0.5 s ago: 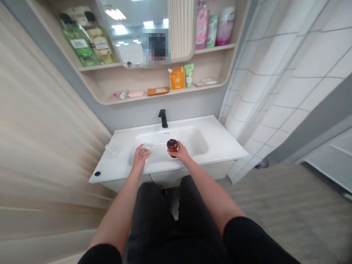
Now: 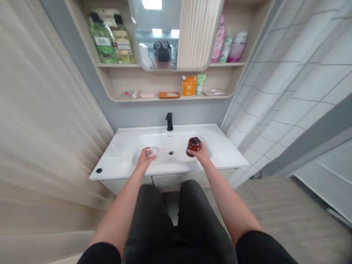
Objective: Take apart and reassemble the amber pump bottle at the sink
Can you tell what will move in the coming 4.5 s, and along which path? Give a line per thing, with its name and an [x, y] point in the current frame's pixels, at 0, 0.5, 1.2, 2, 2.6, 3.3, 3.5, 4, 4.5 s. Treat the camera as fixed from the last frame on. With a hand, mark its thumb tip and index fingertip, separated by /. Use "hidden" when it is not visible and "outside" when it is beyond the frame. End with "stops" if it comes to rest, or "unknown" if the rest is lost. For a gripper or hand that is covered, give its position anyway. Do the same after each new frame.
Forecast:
amber bottle: [201, 148] [224, 146] stops
small clear bottle: [152, 152] [154, 154] [156, 156] [169, 155] [168, 154] [167, 156] stops
white pump head with tube: [122, 161] [122, 161] [122, 161] [128, 157] [155, 152] [163, 155] stops
left hand: [156, 156]/[150, 149] [158, 158]/[152, 152] [161, 160]/[156, 152] [134, 156]/[132, 153] [156, 153]/[154, 151] [164, 154]/[162, 157] [162, 157]/[163, 151] stops

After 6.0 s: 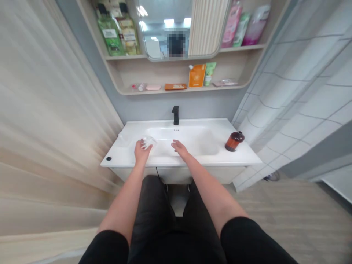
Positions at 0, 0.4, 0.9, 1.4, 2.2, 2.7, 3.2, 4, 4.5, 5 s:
amber bottle: [234, 142] [234, 142] [234, 142] [234, 142] [212, 141] [185, 144] [186, 144] [184, 147] stops
small clear bottle: [150, 143] [132, 142] stops
black bottle cap: [108, 158] [108, 158] [108, 158] [108, 158] [108, 158] hidden hidden [181, 138] [183, 139] [184, 139]
white pump head with tube: [145, 140] [127, 139] [131, 136] stops
left hand: [151, 145]/[144, 140] [137, 144]/[128, 141] [133, 147]/[123, 144] [154, 150]/[150, 158] [153, 151]/[151, 155] [114, 155]/[109, 152] unknown
right hand: [171, 144]/[171, 141] [171, 147]/[171, 146] [172, 148]/[171, 146] [213, 144]/[221, 143] [206, 144]/[214, 138] [180, 149]/[185, 139] [181, 149]/[187, 140] [179, 151]/[183, 142] stops

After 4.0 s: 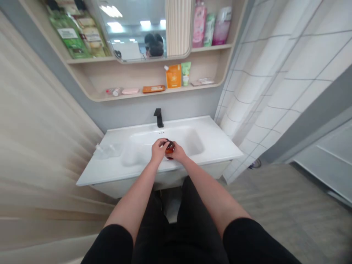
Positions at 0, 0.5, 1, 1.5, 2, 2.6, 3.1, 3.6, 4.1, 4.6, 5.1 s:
amber bottle: [170, 150] [170, 149] [169, 150] [170, 150] [169, 150] [137, 152] [97, 161] stops
small clear bottle: [114, 150] [114, 150] [114, 150] [114, 150] [114, 150] [114, 150] [114, 150] [114, 150] [114, 150] [113, 148] [159, 142]
black bottle cap: [164, 142] [166, 143] [168, 142] [169, 141] [166, 143] [131, 146] [89, 156] stops
white pump head with tube: [111, 147] [111, 147] [111, 147] [111, 147] [111, 147] [111, 147] [111, 147] [111, 147] [111, 147] [110, 146] [158, 138]
left hand: [168, 142]/[167, 141] [169, 142]/[169, 141] [166, 142]/[171, 136] [167, 143]/[169, 135] [169, 142]/[167, 141] [142, 151]/[132, 144] [103, 158]/[85, 155] [149, 159]/[147, 159] [148, 159]/[146, 164] [147, 161]/[147, 162] [148, 160]/[145, 165]
right hand: [165, 155]/[169, 145] [166, 155]/[169, 146] [166, 155]/[169, 146] [165, 155]/[169, 145] [165, 155]/[167, 144] [163, 156]/[165, 143] [166, 150]/[170, 150] [166, 150]/[175, 154] [160, 151]/[163, 150] [113, 157]/[116, 141] [158, 145]/[160, 136]

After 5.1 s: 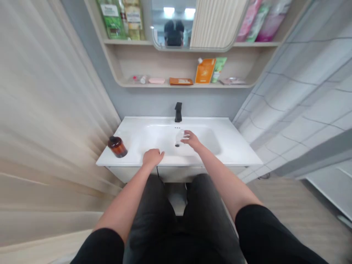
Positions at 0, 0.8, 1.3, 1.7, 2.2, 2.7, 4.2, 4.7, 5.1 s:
small clear bottle: [181, 137] [182, 148] stops
white pump head with tube: [180, 133] [179, 146] [178, 145] [179, 144] [181, 145] [179, 144] [162, 149] [130, 157] [131, 159]
left hand: [165, 152]/[161, 156] [182, 147]/[181, 143] [182, 149]/[179, 143] [181, 149]/[177, 143] [182, 149]/[178, 143] [182, 149]/[177, 142] [161, 146]/[158, 147] [129, 160]/[130, 153] [130, 164]/[131, 155]
right hand: [178, 139]/[180, 131] [180, 154]/[179, 144] [178, 152]/[179, 144] [178, 151]/[180, 144] [178, 152]/[180, 144] [178, 152]/[180, 144] stops

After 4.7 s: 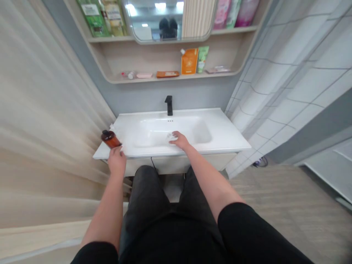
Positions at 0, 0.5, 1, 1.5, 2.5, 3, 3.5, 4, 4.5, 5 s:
amber bottle: [112, 139] [112, 139] [111, 139] [124, 141] [149, 139] [167, 138] stops
small clear bottle: [172, 137] [172, 137] [172, 136] [173, 136] [221, 133] stops
black bottle cap: [105, 133] [105, 133] [105, 132] [119, 133] [148, 131] [167, 131] [165, 131] [167, 131] [164, 131] [159, 125]
left hand: [122, 152]/[122, 146] [123, 156]/[123, 148] [120, 140]/[104, 138] [135, 143]/[124, 137] [156, 141]/[147, 134] [170, 137]/[165, 128] [170, 132]/[167, 128] [167, 133]/[164, 123] [168, 132]/[166, 125] [163, 126]/[163, 123]
right hand: [169, 143]/[172, 135] [169, 142]/[172, 134] [170, 140]/[174, 133] [170, 139]/[174, 133] [210, 130]/[221, 124] [162, 145]/[163, 134] [163, 147]/[163, 136] stops

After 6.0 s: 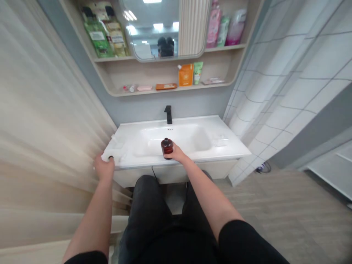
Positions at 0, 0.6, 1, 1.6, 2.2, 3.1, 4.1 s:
amber bottle: [167, 148] [166, 146] [157, 142] [156, 144] [154, 143] [155, 143] [158, 145]
small clear bottle: [222, 141] [222, 141] [222, 141] [222, 141] [222, 141] [170, 145] [169, 146]
left hand: [113, 157]/[107, 153] [173, 152]/[166, 144] [163, 145]/[157, 139] [162, 147]/[155, 142] [160, 145]/[153, 141] [158, 147]/[154, 140] [158, 147]/[158, 142]
right hand: [164, 156]/[165, 145] [163, 155]/[164, 142] [163, 151]/[168, 139] [172, 148]/[174, 146] [213, 139]/[227, 134] [169, 152]/[171, 141] [168, 153]/[170, 143]

